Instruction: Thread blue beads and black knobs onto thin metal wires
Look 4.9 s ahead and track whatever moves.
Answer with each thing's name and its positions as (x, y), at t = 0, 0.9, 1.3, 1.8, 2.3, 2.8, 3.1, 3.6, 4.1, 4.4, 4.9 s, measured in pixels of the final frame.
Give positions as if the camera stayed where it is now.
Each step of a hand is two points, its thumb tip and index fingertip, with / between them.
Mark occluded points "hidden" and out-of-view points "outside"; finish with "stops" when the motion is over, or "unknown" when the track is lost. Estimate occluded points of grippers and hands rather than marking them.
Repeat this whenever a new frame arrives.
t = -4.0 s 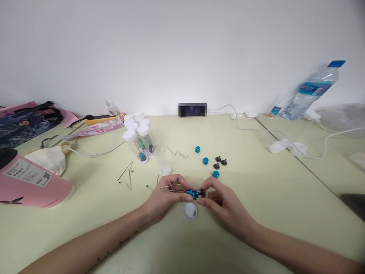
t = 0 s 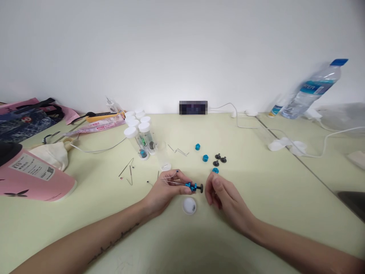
left hand: (193, 192)/(189, 184) (196, 198)/(193, 188) (196, 196)/(192, 187) (196, 196)/(192, 187) (195, 192)/(191, 184) (194, 190)/(190, 183) (192, 189)/(189, 181) stops
right hand: (213, 177)/(210, 198) outside outside outside/(99, 266) outside/(94, 266) outside/(94, 265) outside/(112, 259) (210, 209)/(200, 209) (201, 187)/(196, 182) (202, 188)/(199, 187) (210, 180)/(199, 181)

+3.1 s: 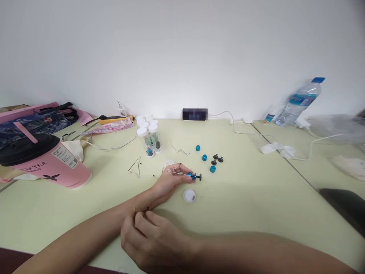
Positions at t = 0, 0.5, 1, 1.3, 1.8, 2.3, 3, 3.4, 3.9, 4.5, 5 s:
right hand: (132, 244)/(127, 230) (207, 193)/(199, 193) (201, 178)/(196, 174) (201, 179)/(198, 179) (208, 172)/(199, 173) (199, 178)/(200, 184) (199, 179)/(200, 184) (199, 180)/(198, 178) (199, 179)/(200, 182) (199, 180)/(201, 182) (199, 177)/(199, 178)

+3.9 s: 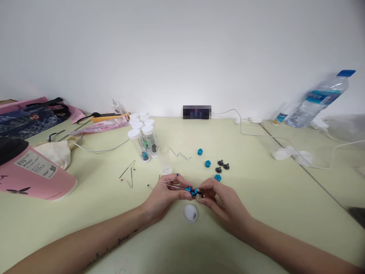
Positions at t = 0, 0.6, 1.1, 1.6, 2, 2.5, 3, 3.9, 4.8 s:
left hand: (194, 197)/(189, 190) (195, 199)/(190, 190) (192, 193)/(189, 187) (192, 193)/(190, 187) (193, 197)/(190, 190) (190, 187)/(188, 184) (191, 188)/(188, 184) (193, 194)/(190, 188) (193, 196)/(190, 189)
right hand: (202, 195)/(202, 197) (202, 195)/(203, 198) (202, 193)/(201, 193) (202, 192)/(205, 197) (200, 194)/(207, 202) (212, 185)/(201, 191) (212, 183)/(203, 198) (202, 191)/(200, 191) (199, 194)/(204, 202)

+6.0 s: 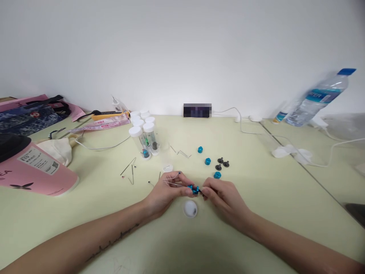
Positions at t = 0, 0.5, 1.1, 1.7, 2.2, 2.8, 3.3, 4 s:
right hand: (202, 188)/(204, 197) (200, 190)/(204, 193) (199, 193)/(201, 187) (212, 181)/(201, 186) (201, 188)/(201, 192) (201, 188)/(206, 201) (199, 192)/(205, 194) (199, 193)/(208, 199)

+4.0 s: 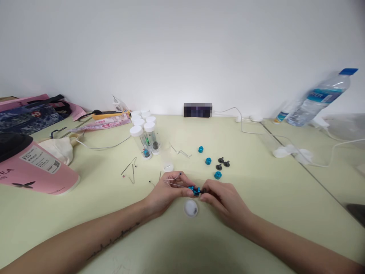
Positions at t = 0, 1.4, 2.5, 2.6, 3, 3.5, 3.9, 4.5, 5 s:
right hand: (199, 192)/(209, 199) (201, 188)/(203, 194) (200, 191)/(207, 199) (202, 190)/(210, 205) (214, 187)/(202, 190) (202, 190)/(200, 192) (203, 190)/(207, 201) (201, 193)/(207, 197) (200, 193)/(210, 203)

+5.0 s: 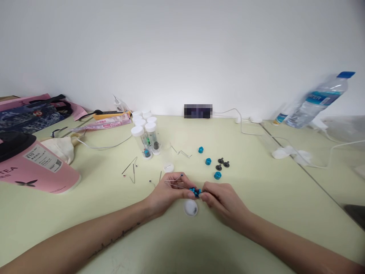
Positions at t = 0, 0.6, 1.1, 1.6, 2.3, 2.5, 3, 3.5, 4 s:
blue metal piece with thin wires and black knob: (194, 192) (194, 186) (194, 190) (195, 191) (193, 185) stops
left hand: (196, 195)/(192, 188) (194, 189)/(191, 183) (195, 193)/(192, 186) (196, 196)/(192, 188) (193, 189)/(190, 183) stops
right hand: (199, 193)/(210, 203) (203, 188)/(203, 187) (202, 189)/(204, 197) (203, 189)/(209, 205) (213, 182)/(203, 188) (211, 182)/(206, 198) (211, 182)/(200, 185) (201, 188)/(201, 187) (214, 182)/(201, 182)

